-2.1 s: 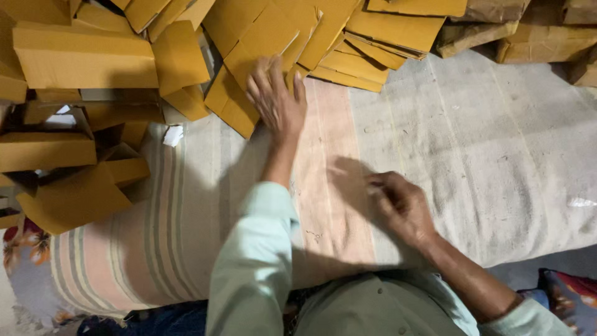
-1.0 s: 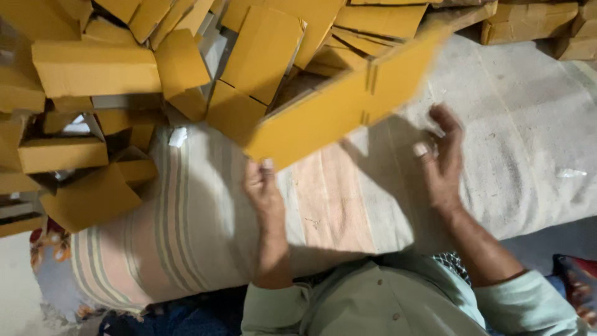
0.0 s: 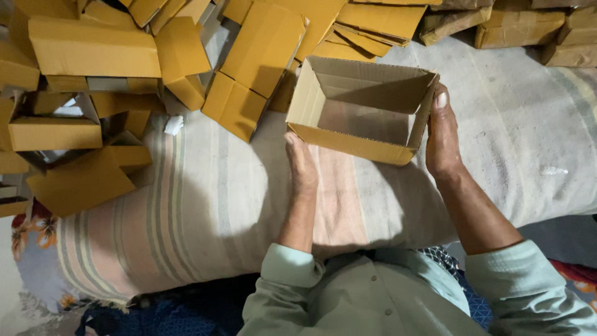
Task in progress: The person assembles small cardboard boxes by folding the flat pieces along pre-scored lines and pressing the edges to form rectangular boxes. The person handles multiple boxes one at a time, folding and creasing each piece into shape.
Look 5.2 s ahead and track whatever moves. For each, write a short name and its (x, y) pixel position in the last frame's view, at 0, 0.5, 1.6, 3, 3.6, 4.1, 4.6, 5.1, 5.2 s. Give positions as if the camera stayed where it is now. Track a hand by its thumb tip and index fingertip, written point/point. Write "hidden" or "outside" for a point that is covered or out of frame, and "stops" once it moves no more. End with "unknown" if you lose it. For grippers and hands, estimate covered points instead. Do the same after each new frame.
yellow-brown cardboard box: (362, 109) (359, 113) (366, 119) stops
left hand: (286, 138)/(305, 128) (298, 153)/(286, 111) (321, 128)/(314, 113) (349, 125)/(331, 100) (342, 99)/(327, 86) (360, 95)/(349, 91) (387, 90)/(381, 86) (342, 113)/(337, 90) (339, 112)/(336, 93)
right hand: (444, 95)/(424, 78) (431, 102)/(430, 70) (415, 117)/(432, 96) (370, 109)/(392, 72) (380, 108)/(394, 75) (399, 107)/(403, 78) (393, 110)/(402, 80) (359, 100)/(366, 91) (343, 93)/(352, 91)

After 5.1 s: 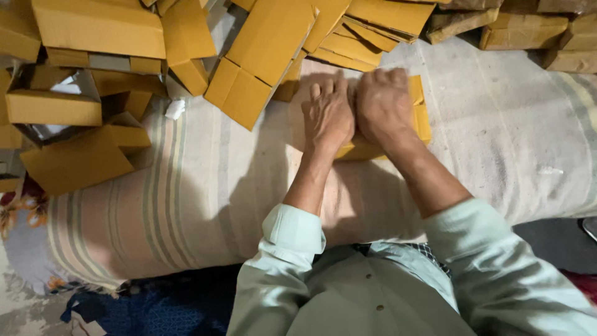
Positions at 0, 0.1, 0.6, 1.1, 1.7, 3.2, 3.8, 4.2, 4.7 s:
left hand: (343, 105)/(339, 82) (340, 104)/(338, 85) (351, 87)/(344, 81) (347, 156)/(354, 100) (361, 137)/(363, 94) (344, 94)/(342, 82) (357, 74)/(347, 89) (353, 72)/(343, 91) (376, 106)/(356, 78)
right hand: (361, 93)/(368, 85) (345, 85)/(354, 85) (381, 97)/(399, 74) (360, 149)/(366, 92) (375, 137)/(378, 90) (342, 78)/(348, 75) (373, 80)/(381, 77) (393, 72)/(404, 74) (385, 148)/(408, 92)

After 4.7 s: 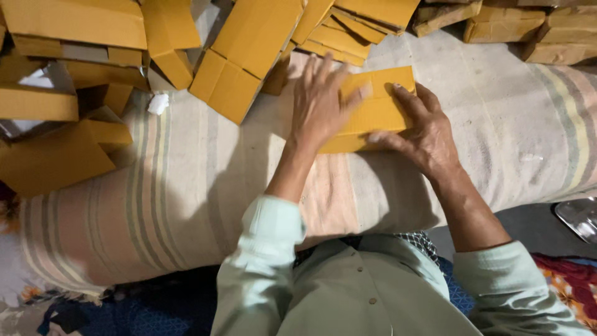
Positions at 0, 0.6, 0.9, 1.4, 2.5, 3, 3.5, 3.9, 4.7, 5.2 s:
left hand: (364, 99)/(344, 71) (339, 155)/(327, 103) (341, 132)/(344, 107) (344, 141)/(338, 106) (341, 72)/(336, 85) (337, 67)/(332, 90) (339, 68)/(330, 92) (339, 64)/(332, 81) (342, 68)/(336, 83) (340, 64)/(333, 87)
right hand: (374, 140)/(395, 84) (384, 141)/(381, 89) (360, 129)/(359, 98) (370, 135)/(378, 99) (356, 70)/(354, 53) (353, 70)/(366, 82) (361, 69)/(369, 76) (356, 74)/(366, 78) (351, 75)/(360, 82) (345, 74)/(358, 82)

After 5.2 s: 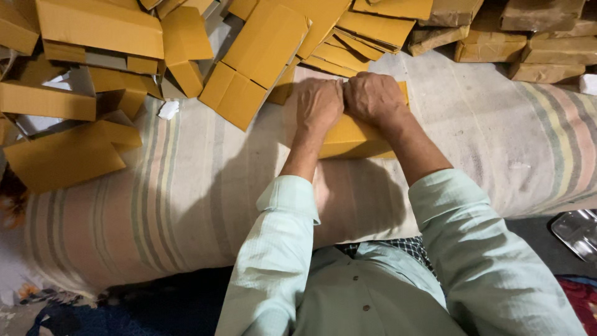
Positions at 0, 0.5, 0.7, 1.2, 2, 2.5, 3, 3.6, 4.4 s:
left hand: (341, 79)/(334, 101) (335, 84)/(332, 85) (334, 100)/(332, 77) (332, 156)/(343, 108) (345, 162)/(321, 122) (339, 130)/(320, 111) (368, 108)/(347, 86) (353, 126)/(345, 99) (369, 90)/(359, 83)
right hand: (345, 88)/(357, 96) (358, 89)/(370, 83) (363, 102)/(382, 71) (340, 150)/(353, 103) (368, 145)/(379, 115) (383, 139)/(394, 120) (384, 126)/(396, 119) (318, 103)/(332, 82) (374, 100)/(387, 82)

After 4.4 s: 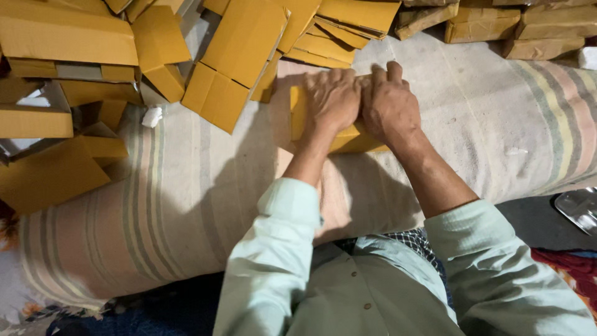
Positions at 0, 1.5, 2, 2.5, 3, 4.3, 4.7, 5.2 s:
left hand: (357, 81)/(347, 73) (324, 113)/(313, 90) (341, 98)/(320, 75) (343, 94)/(319, 71) (340, 115)/(320, 88) (325, 134)/(317, 104) (331, 120)/(319, 103) (332, 87)/(320, 81)
right hand: (363, 91)/(375, 71) (301, 81)/(309, 85) (366, 64)/(378, 75) (380, 110)/(392, 87) (345, 113)/(363, 78) (316, 109)/(331, 82) (344, 91)/(361, 62) (358, 90)/(371, 77)

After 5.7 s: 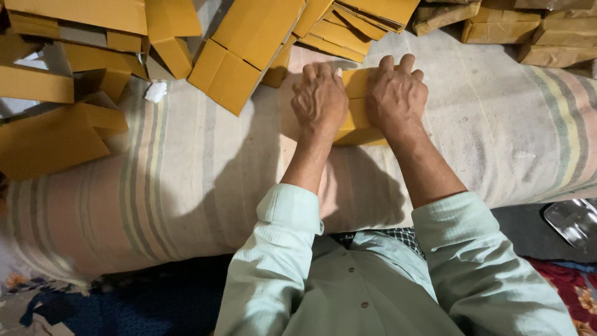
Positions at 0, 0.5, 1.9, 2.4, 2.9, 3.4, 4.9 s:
left hand: (342, 74)/(323, 68) (340, 68)/(320, 70) (335, 65)/(331, 82) (327, 70)/(313, 67) (316, 68)/(303, 73) (333, 57)/(323, 66) (340, 92)/(325, 65)
right hand: (372, 75)/(389, 71) (363, 70)/(391, 69) (376, 63)/(388, 71) (377, 65)/(393, 56) (380, 62)/(398, 61) (376, 56)/(386, 65) (370, 91)/(386, 61)

